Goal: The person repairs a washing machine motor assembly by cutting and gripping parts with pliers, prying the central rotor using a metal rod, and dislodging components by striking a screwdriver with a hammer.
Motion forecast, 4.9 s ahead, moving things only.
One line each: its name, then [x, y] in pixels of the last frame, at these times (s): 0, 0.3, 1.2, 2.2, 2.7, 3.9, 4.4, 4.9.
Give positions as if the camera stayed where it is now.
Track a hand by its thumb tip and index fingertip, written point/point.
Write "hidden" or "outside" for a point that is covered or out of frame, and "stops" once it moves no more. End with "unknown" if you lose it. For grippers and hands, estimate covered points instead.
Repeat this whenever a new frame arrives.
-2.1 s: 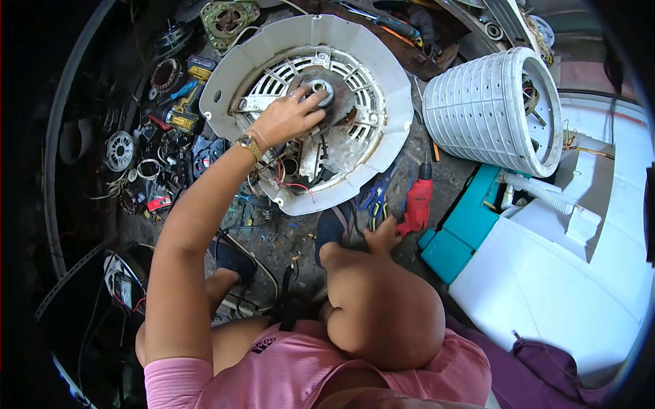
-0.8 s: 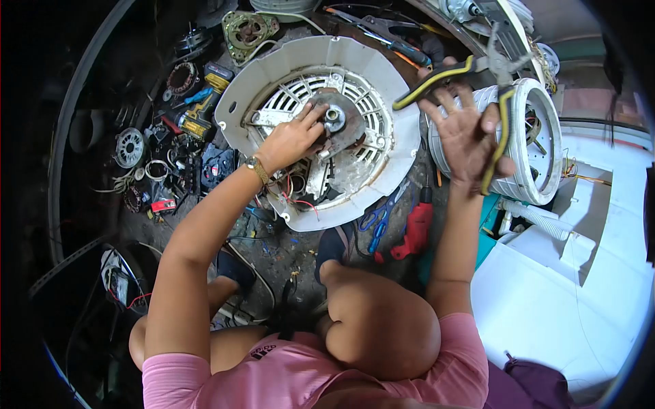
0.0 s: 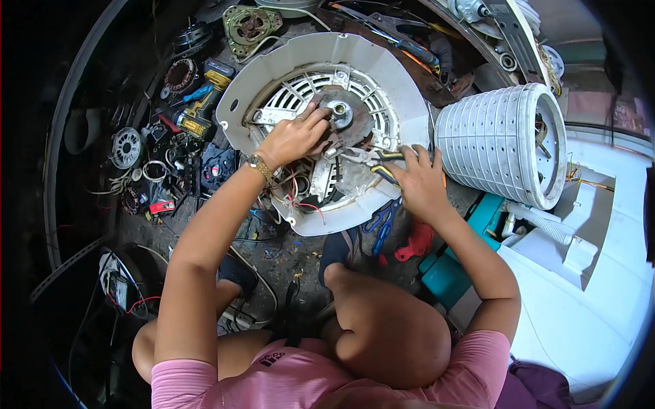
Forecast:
yellow and black pliers: [377, 162] [373, 154] [366, 158] [373, 162] [408, 109] [373, 103] [385, 104] [381, 96]
curved rusty brake arm: hidden hidden hidden [312, 117] [312, 117] [310, 117] [307, 114] [293, 95]
left hand: [323, 139]/[318, 125] [325, 139]/[320, 125] [319, 140]/[318, 126] [313, 135]/[306, 135] [329, 134]/[334, 140] [319, 141]/[308, 136] [317, 110]/[341, 120] [290, 109]/[285, 117]
right hand: [404, 178]/[392, 163] [402, 173]/[382, 155] [392, 184]/[373, 171] [381, 190]/[373, 178] [397, 138]/[403, 119] [360, 122]/[367, 113] [364, 118]/[378, 111] [365, 116]/[379, 108]

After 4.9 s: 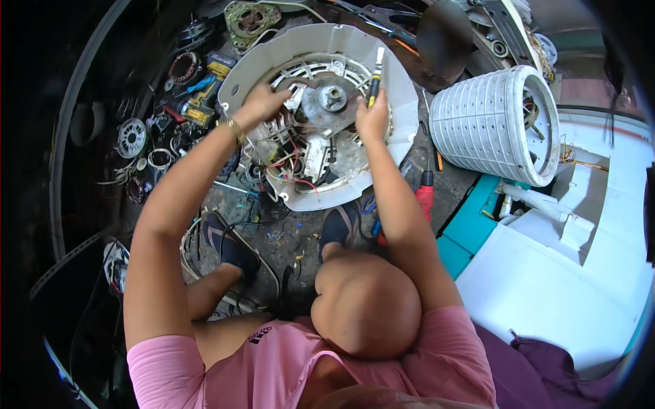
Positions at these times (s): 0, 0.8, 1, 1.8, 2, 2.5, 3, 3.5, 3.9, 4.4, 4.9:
yellow and black pliers: [376, 81] [400, 99] [360, 122] [349, 128] [342, 131] [352, 145] [346, 123] [347, 122] [348, 125] [343, 131] [346, 143]
curved rusty brake arm: [293, 81] [292, 64] stops
left hand: [290, 94]/[285, 102] [277, 117]/[295, 105] [255, 111]/[254, 108] [291, 119]/[288, 102] [315, 133]/[324, 140] [339, 146]/[331, 138] [336, 152]/[317, 144] [335, 142]/[328, 139] [337, 144]/[329, 142] [337, 148]/[318, 144] [317, 154]/[317, 150]
right hand: [360, 99]/[374, 92] [397, 116]/[395, 95] [385, 122]/[367, 117] [374, 129]/[366, 124] [375, 144]/[367, 134] [387, 149]/[366, 140] [371, 123]/[358, 112] [369, 114]/[358, 111] [369, 115]/[351, 109] [375, 128]/[351, 114] [371, 141]/[351, 124]

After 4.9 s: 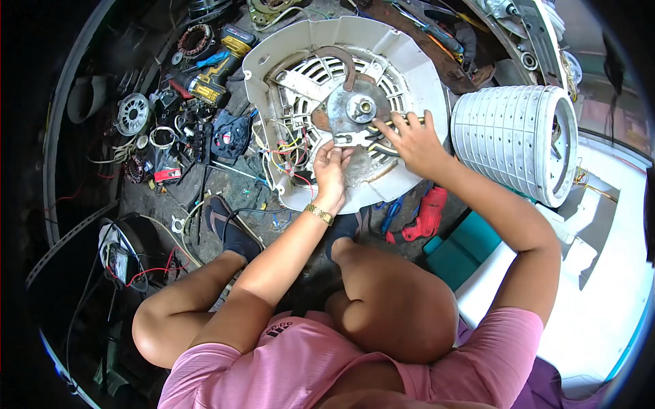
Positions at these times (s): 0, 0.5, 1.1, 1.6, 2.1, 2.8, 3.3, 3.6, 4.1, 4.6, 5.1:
yellow and black pliers: [372, 139] [365, 137] [368, 138] [370, 137] [365, 136] [366, 139] [367, 152] [367, 169] [206, 179] [215, 174] [216, 178]
white washer tub with motor assembly: [347, 113] [347, 113] [347, 113] [347, 113] [347, 113] [347, 113] [347, 113] [347, 113] [346, 115] [350, 101] [352, 100]
left hand: [337, 147]/[338, 142] [344, 146]/[341, 139] [342, 142]/[343, 143] [349, 147]/[346, 142] [358, 136]/[380, 140] [372, 137]/[399, 143] [384, 137]/[401, 145] [380, 164]/[392, 154] [220, 182]/[209, 180] [226, 177]/[204, 182] [252, 122]/[223, 107]
right hand: [398, 141]/[380, 120] [384, 140]/[366, 119] [390, 134]/[376, 121] [393, 143]/[382, 116] [384, 144]/[374, 119] [393, 148]/[378, 125] [391, 177]/[381, 141] [389, 215]/[381, 152] [410, 169]/[434, 155] [392, 121]/[398, 97] [390, 116]/[395, 97]

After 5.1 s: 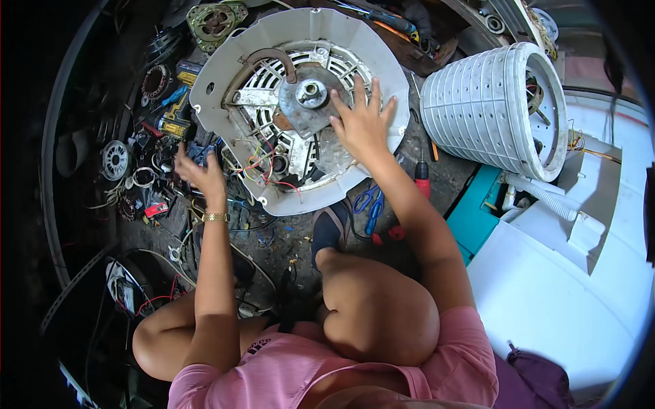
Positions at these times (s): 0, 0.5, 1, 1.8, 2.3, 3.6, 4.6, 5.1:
white washer tub with motor assembly: [301, 109] [301, 111] [285, 130] stops
claw hammer: [413, 134] [413, 134] [413, 134] [413, 134] hidden [396, 137] [423, 119] [451, 155]
light blue handled screwdriver: hidden hidden hidden hidden hidden hidden [109, 78] [375, 28]
left hand: [209, 152]/[180, 145] [238, 160]/[228, 136] [215, 178]/[196, 160] [72, 319]/[60, 295] [84, 330]/[76, 309] [127, 139]/[125, 138] [118, 76]/[109, 72] [405, 46]/[403, 24]
right hand: [336, 117]/[337, 97] [387, 110]/[412, 86] [383, 179]/[394, 163] [412, 243]/[419, 230] [413, 260]/[419, 248] [392, 143]/[399, 128] [417, 124]/[424, 122] [455, 152]/[454, 155]

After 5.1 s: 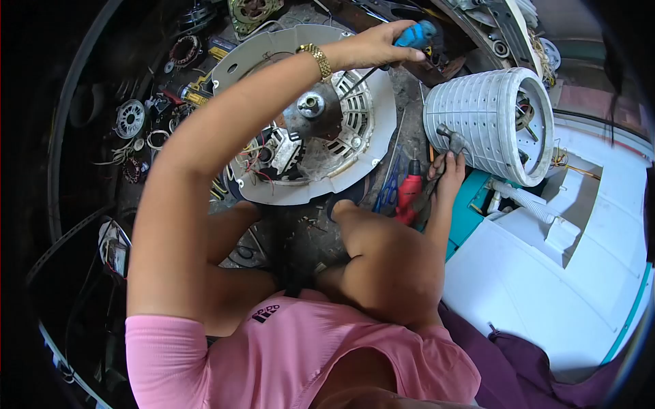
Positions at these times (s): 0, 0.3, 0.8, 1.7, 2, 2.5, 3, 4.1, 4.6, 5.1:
white washer tub with motor assembly: [305, 116] [305, 116] [305, 116] [305, 116] [305, 116] [305, 116] [305, 116] [320, 89] [306, 91] [306, 91]
claw hammer: [448, 151] [452, 157] [447, 143] [453, 131] [410, 147] [400, 140] [400, 140] hidden hidden hidden
light blue handled screwdriver: [405, 43] [376, 38] [350, 28] [391, 57] [386, 46] [306, 104] [309, 97] [178, 186] [182, 193] [185, 200]
left hand: [426, 61]/[426, 44] [396, 44]/[393, 30] [373, 37]/[370, 26] [405, 77]/[407, 45] [390, 61]/[397, 38] [307, 108]/[323, 98] [323, 107]/[309, 90] [187, 183]/[176, 181] [179, 174]/[172, 169] [126, 187]/[125, 183]
right hand: [451, 151]/[450, 154] [456, 158]/[455, 155] [452, 145]/[451, 143] [455, 135]/[453, 135] [405, 157]/[414, 140] [394, 179]/[403, 166] [400, 188]/[403, 181] [399, 100]/[404, 82] [377, 123]/[373, 102] [272, 146]/[276, 149]

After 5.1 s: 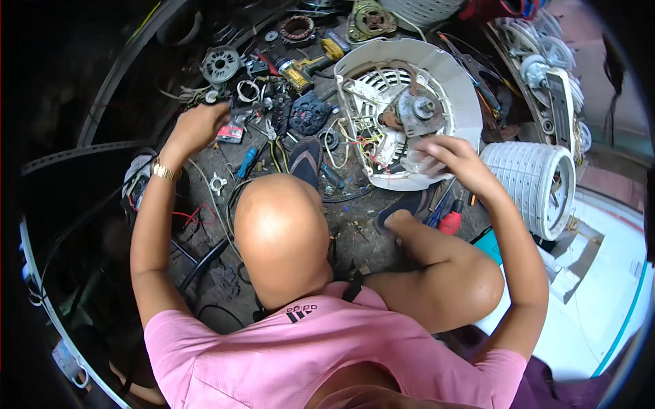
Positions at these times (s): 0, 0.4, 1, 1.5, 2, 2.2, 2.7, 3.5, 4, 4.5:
metal T-handle socket wrench: hidden [412, 131] [480, 153] [468, 189] [447, 168] [445, 164] [441, 160] [452, 159] [444, 158] hidden
left hand: [227, 117]/[223, 113] [408, 154]/[422, 115] [464, 112]/[469, 98] [423, 117]/[427, 91] [420, 118]/[442, 108] [420, 116]/[443, 107] [420, 114]/[440, 106] [435, 109]/[439, 101] [433, 108]/[446, 92] [254, 152]/[250, 148]
right hand: [429, 146]/[418, 149] [426, 102]/[400, 101] [506, 206]/[502, 199] [485, 233]/[479, 224] [462, 209]/[458, 203] [461, 202]/[456, 197] [461, 197]/[457, 207] [478, 184]/[475, 196] [453, 202]/[455, 197] [451, 232]/[456, 229]

